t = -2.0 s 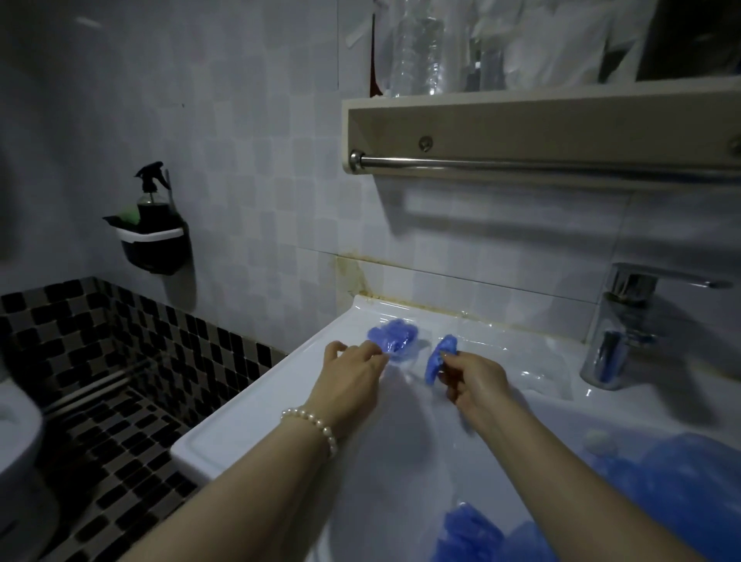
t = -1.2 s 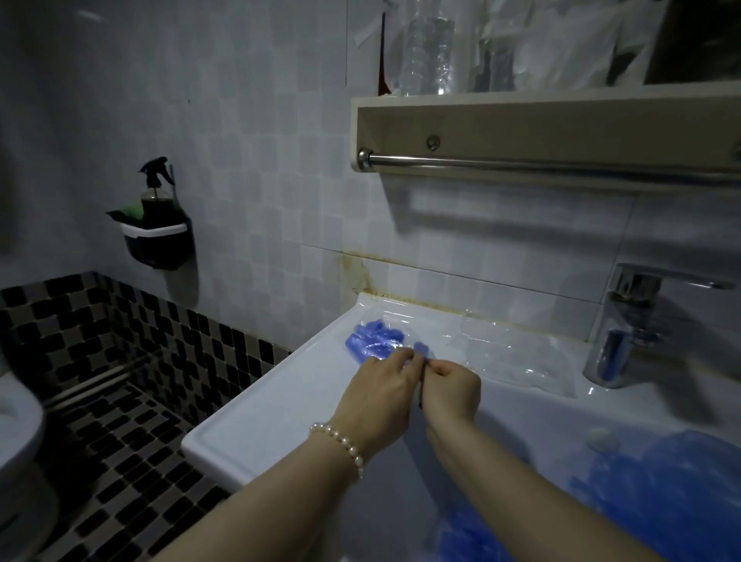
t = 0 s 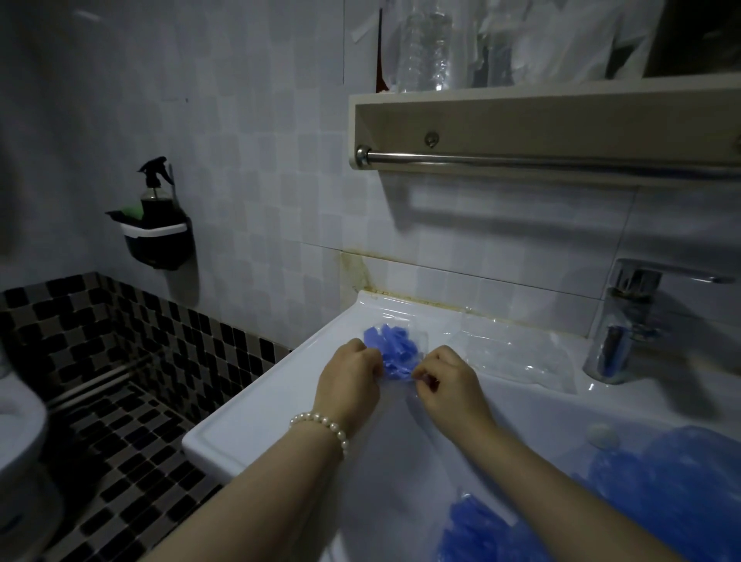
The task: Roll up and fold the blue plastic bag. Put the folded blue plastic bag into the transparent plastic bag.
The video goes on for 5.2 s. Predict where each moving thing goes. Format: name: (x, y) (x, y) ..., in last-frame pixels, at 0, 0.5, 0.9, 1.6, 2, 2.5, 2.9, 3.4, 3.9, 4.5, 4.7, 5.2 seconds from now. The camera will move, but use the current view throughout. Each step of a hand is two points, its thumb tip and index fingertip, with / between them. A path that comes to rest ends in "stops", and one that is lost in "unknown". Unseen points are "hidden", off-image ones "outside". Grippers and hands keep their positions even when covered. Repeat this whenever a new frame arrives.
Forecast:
small folded blue plastic bag: (398, 367) (382, 355) (410, 338) (405, 385) (430, 394) (426, 413) (426, 411) (416, 397) (409, 385) (430, 412) (430, 445) (438, 450)
transparent zip bag with blue contents: (391, 351) (381, 351) (407, 375) (398, 422) (423, 425) (418, 449) (421, 445) (414, 428) (412, 417) (446, 438) (452, 469) (460, 467)
left hand: (368, 367)/(379, 370) (373, 327)/(380, 333) (394, 322)/(392, 311) (371, 348)/(380, 357) (396, 357)/(404, 358) (387, 372)/(395, 379) (390, 373)/(394, 377) (376, 359)/(386, 365) (370, 355)/(379, 355) (381, 335)/(398, 351) (431, 392)/(432, 402) (431, 405)/(437, 411)
right hand: (418, 376)/(413, 376) (406, 358)/(408, 354) (428, 312)/(426, 315) (401, 351)/(400, 356) (416, 355)/(415, 363) (400, 371)/(398, 379) (404, 371)/(401, 378) (418, 363)/(425, 374) (433, 349)/(437, 357) (439, 364)/(441, 368) (438, 389)/(435, 400) (435, 394)/(433, 409)

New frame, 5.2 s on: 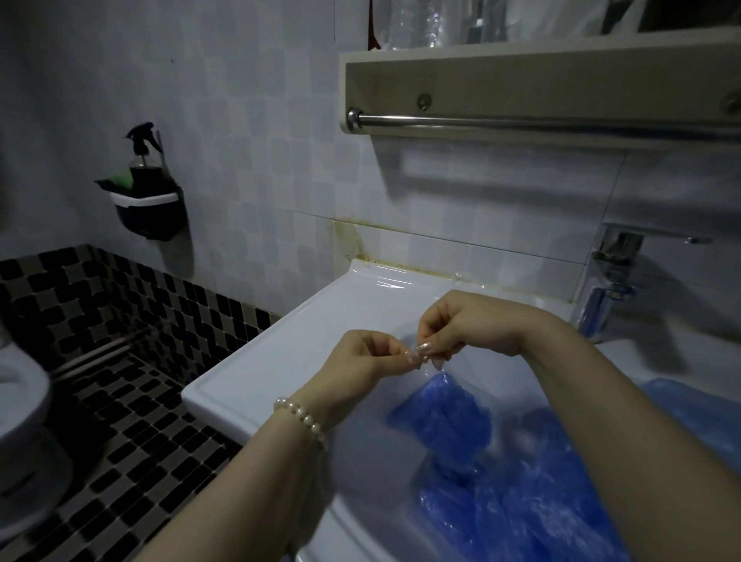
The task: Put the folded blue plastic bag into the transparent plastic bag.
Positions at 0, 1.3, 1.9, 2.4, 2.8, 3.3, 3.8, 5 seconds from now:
small folded blue plastic bag: (423, 400) (450, 354) hidden hidden hidden hidden hidden hidden
transparent zip bag with blue contents: (442, 414) (458, 370) (469, 455) stops
thin blue plastic bag: hidden hidden hidden hidden (441, 274) (413, 289) (415, 311) (385, 327)
left hand: (417, 360)/(422, 365) (404, 334)/(389, 359) (407, 319)/(394, 366) (441, 364)/(428, 387) (434, 342)/(407, 305) (361, 347)/(355, 310) (424, 326)/(393, 326) (360, 315)/(359, 309)
right hand: (421, 350)/(418, 362) (469, 308)/(472, 313) (478, 384)/(494, 383) (537, 438)/(536, 445) (448, 216)/(449, 200) (467, 278)/(467, 233) (441, 282)/(429, 260) (396, 308)/(407, 292)

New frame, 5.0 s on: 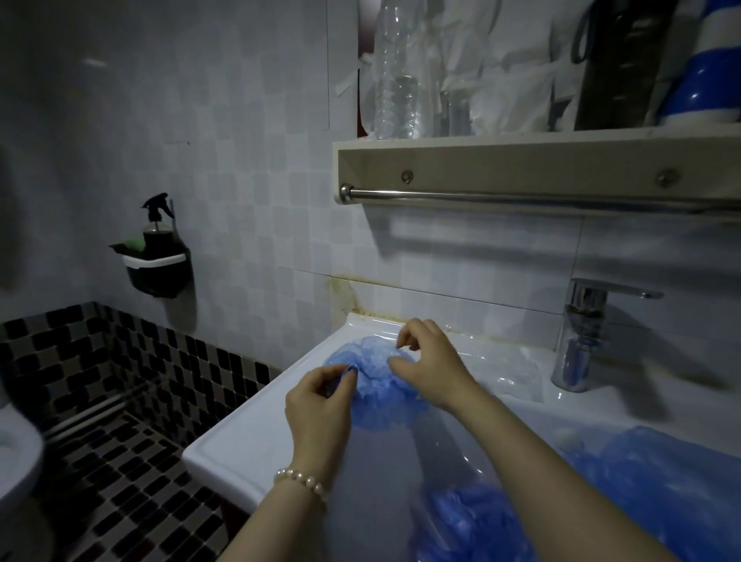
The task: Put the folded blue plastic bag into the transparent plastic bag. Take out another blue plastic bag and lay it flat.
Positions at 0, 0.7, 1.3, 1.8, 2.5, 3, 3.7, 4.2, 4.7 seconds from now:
thin blue plastic bag: (376, 382) (377, 339) (352, 391) (359, 370) (350, 355) (347, 377) (321, 371) (312, 379) (310, 382)
left hand: (353, 371)/(352, 366) (301, 329)/(299, 331) (316, 317)/(323, 312) (263, 353)/(262, 345) (260, 305)/(263, 310) (232, 340)/(234, 346) (260, 393)/(252, 408) (248, 449)/(243, 456) (277, 408)/(274, 414)
right hand: (387, 364)/(397, 348) (445, 335)/(429, 305) (372, 370)/(384, 363) (446, 347)/(448, 337) (448, 312)/(432, 314) (447, 331)/(435, 336) (385, 354)/(387, 365) (385, 414)/(385, 413) (349, 389)/(364, 400)

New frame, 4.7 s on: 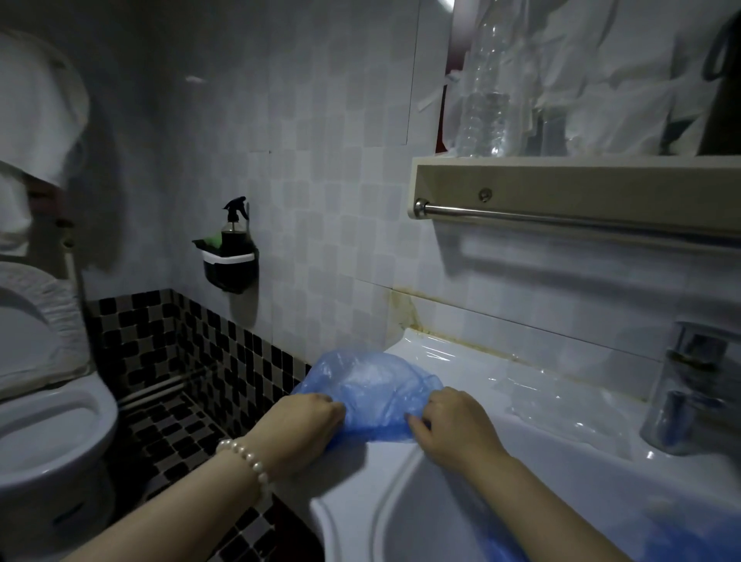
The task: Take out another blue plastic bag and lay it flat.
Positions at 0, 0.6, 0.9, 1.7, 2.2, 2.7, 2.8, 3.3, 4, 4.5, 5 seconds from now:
thin blue plastic bag: (370, 396) (374, 389) (368, 395) (370, 416) (377, 442) (377, 448) (377, 450) (374, 438) (362, 439) (367, 427) (370, 406)
left hand: (337, 418)/(333, 423) (355, 419)/(355, 422) (341, 429)/(373, 401) (352, 447)/(371, 419) (377, 417)/(379, 381) (385, 487)/(359, 395) (386, 489)/(359, 396) (395, 437)/(347, 388) (326, 457)/(322, 462) (321, 407)/(321, 426) (341, 386)/(331, 409)
right hand: (410, 410)/(423, 424) (407, 407)/(397, 399) (381, 426)/(368, 366) (413, 421)/(392, 409) (362, 378)/(356, 349) (356, 404)/(366, 373) (356, 404)/(365, 373) (396, 363)/(382, 349) (400, 478)/(378, 453) (408, 431)/(410, 446) (396, 377)/(404, 388)

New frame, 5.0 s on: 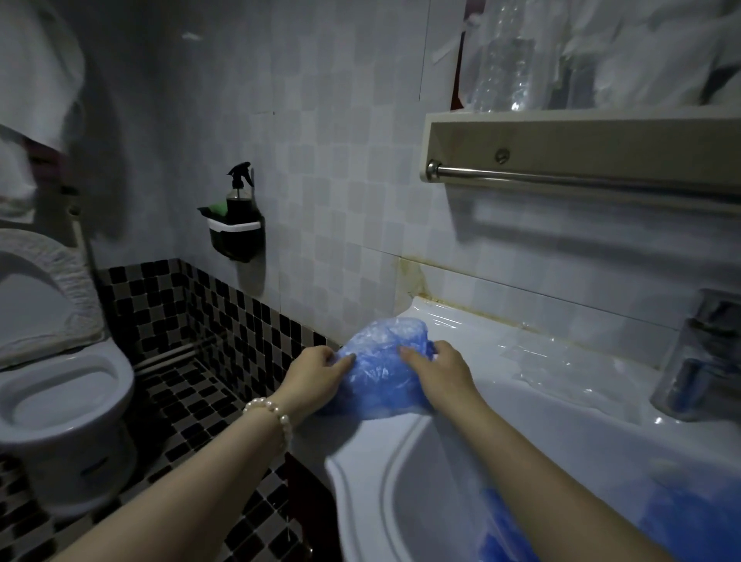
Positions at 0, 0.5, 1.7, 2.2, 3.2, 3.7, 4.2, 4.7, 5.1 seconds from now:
thin blue plastic bag: (380, 371) (377, 381) (403, 348) (368, 394) (369, 397) (369, 397) (370, 405) (369, 408) (366, 438)
left hand: (351, 351)/(341, 373) (334, 357)/(324, 364) (373, 361)/(375, 361) (357, 422)/(358, 416) (346, 404)/(336, 387) (358, 382)/(347, 347) (345, 389)/(361, 394) (330, 413)/(340, 421) (353, 385)/(360, 390)
right hand: (406, 343)/(414, 354) (415, 348)/(434, 354) (408, 360)/(440, 286) (414, 406)/(395, 388) (401, 381)/(414, 386) (403, 376)/(391, 337) (412, 390)/(395, 391) (409, 392)/(399, 399) (405, 397)/(385, 389)

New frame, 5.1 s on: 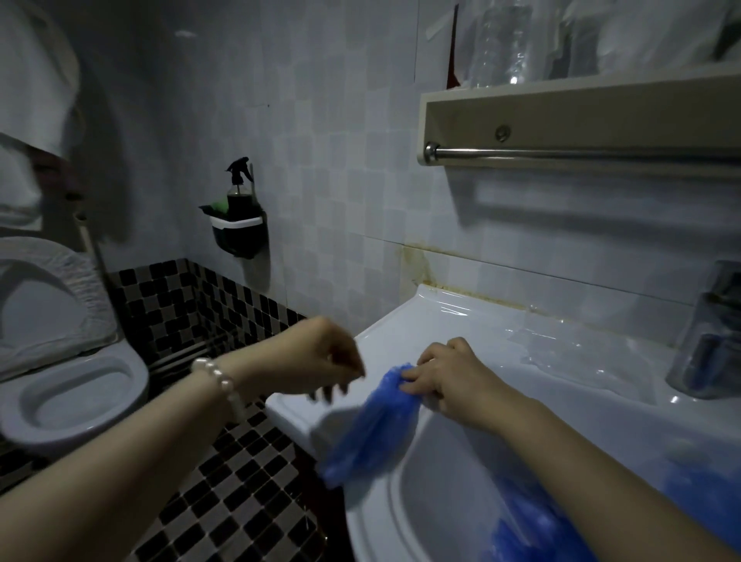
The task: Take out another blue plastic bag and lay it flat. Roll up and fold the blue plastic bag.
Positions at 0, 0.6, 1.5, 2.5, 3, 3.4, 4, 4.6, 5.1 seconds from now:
thin blue plastic bag: (373, 426) (394, 382) (388, 375) (389, 375) (392, 373) (393, 372) (391, 370) stops
left hand: (355, 374)/(363, 379) (401, 400)/(397, 352) (387, 417)/(395, 355) (390, 420)/(396, 356) (394, 412)/(398, 356) (396, 416)/(397, 354) (396, 408)/(398, 354) (399, 405)/(400, 353) (397, 398)/(399, 353)
right hand: (411, 385)/(390, 378) (418, 345)/(396, 323) (385, 421)/(390, 428) (401, 429)/(390, 403) (404, 407)/(410, 431) (405, 424)/(403, 414) (403, 408)/(420, 424) (395, 414)/(397, 405) (397, 385)/(404, 400)

